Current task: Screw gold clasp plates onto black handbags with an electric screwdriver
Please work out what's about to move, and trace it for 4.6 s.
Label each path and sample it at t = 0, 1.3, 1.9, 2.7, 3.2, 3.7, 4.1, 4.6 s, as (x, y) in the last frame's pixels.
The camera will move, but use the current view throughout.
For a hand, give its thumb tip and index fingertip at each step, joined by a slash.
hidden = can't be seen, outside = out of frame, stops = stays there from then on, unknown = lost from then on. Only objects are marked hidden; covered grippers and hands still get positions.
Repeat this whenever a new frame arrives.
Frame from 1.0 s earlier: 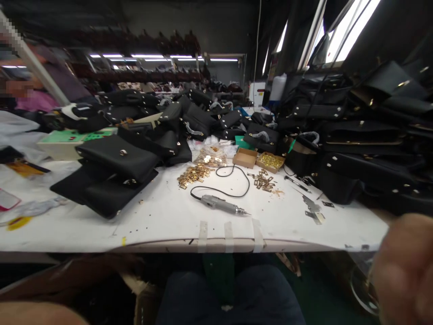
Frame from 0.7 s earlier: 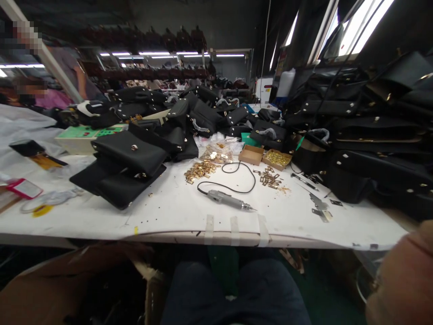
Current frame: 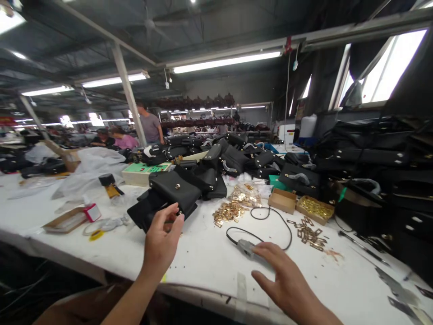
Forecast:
black handbag with beige lining: (175, 190) (247, 290) outside outside outside outside outside outside
left hand: (181, 216)/(177, 206) (250, 258)/(255, 254) outside (259, 318)/(260, 317) (260, 323)/(261, 321) (259, 321)/(260, 321) (252, 314)/(256, 319) (242, 306)/(240, 323)
right hand: (261, 272)/(255, 252) (310, 268)/(295, 261) outside unknown

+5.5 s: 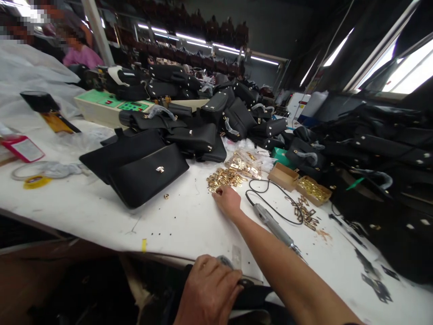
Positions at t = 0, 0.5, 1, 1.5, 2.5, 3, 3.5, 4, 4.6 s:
black handbag with beige lining: (247, 305) (238, 320) outside outside outside outside outside outside outside
gold clasp plate: hidden (225, 204) (261, 247) (332, 305) (265, 254) (260, 253) (258, 248) (259, 245) (259, 244)
left hand: (236, 284)/(244, 279) (224, 288)/(238, 286) outside/(252, 318) outside (261, 263)/(257, 240) (259, 259)/(259, 259) (262, 253)/(261, 245) (261, 251)/(260, 243) (259, 246)/(259, 243)
right hand: (215, 193)/(217, 194) (224, 205)/(223, 207) (271, 257)/(271, 263) (334, 318)/(344, 316) (270, 251)/(260, 247) (266, 254)/(256, 244) (263, 248)/(258, 241) (265, 243)/(261, 242) (265, 243)/(259, 241)

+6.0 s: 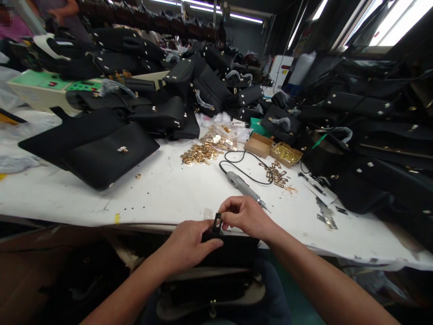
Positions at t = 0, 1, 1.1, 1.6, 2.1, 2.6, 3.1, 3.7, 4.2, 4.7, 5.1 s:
left hand: (220, 241)/(222, 233) (214, 230)/(219, 227) (214, 230)/(219, 226) (214, 230)/(220, 226) (214, 233)/(219, 227) (214, 234)/(219, 228) (214, 236)/(219, 227) (214, 236)/(218, 229) (214, 234)/(218, 224) stops
right hand: (225, 219)/(219, 218) (223, 211)/(218, 209) (221, 214)/(218, 209) (220, 217)/(217, 210) (220, 219)/(216, 209) (222, 219)/(217, 207) (221, 219)/(217, 207) (221, 220)/(217, 209) (221, 220)/(217, 209) (228, 208)/(221, 207) (222, 219)/(217, 209)

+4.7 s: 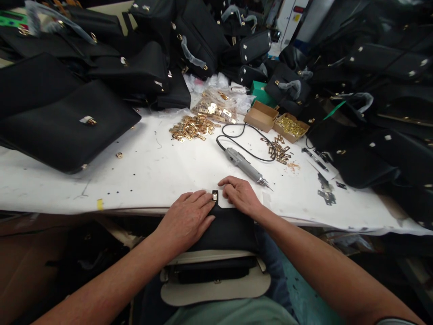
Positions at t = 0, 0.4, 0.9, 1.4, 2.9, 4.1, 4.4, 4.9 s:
black handbag with beige lining: (216, 255) (216, 256) (217, 255) (216, 256) (227, 222) (215, 254) stops
left hand: (213, 216)/(217, 205) (213, 216)/(217, 203) (212, 216)/(217, 204) (213, 215)/(217, 205) (214, 213)/(216, 201) (212, 209)/(217, 203) stops
right hand: (226, 189)/(218, 188) (220, 201)/(214, 189) (219, 199)/(216, 191) (216, 193)/(217, 193) (274, 170)/(272, 166) (216, 190)/(215, 193) stops

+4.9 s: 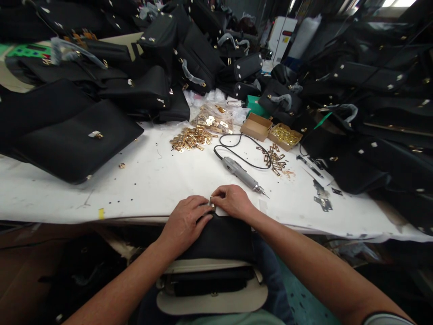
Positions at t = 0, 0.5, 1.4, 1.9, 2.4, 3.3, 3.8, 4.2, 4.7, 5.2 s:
black handbag with beige lining: (213, 263) (213, 263) (214, 262) (213, 263) (213, 262) (223, 240) (227, 231) (228, 232) (228, 232) (214, 264)
gray electric screwdriver: (242, 174) (242, 174) (242, 174) (242, 174) (242, 174) (243, 172) (322, 150) (318, 149) (317, 147) (258, 171)
right hand: (212, 199)/(211, 199) (213, 199)/(212, 201) (213, 199)/(211, 199) (214, 199)/(212, 199) (217, 198)/(215, 201) (242, 178)/(244, 172) (312, 145)/(310, 151) (307, 143)/(306, 147) (305, 142)/(303, 145) (250, 163)/(246, 165)

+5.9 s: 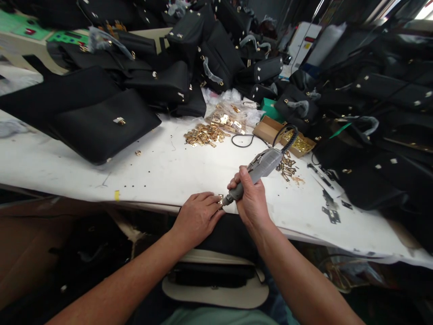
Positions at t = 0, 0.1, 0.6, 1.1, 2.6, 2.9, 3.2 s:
gray electric screwdriver: (253, 175) (254, 175) (254, 177) (255, 179) (237, 165) (228, 167) (229, 165)
right hand: (243, 168)/(241, 172) (244, 168)/(242, 171) (243, 171)/(241, 172) (243, 175)/(242, 175) (220, 167)/(221, 175) (214, 174)/(220, 181) (211, 173)/(217, 180)

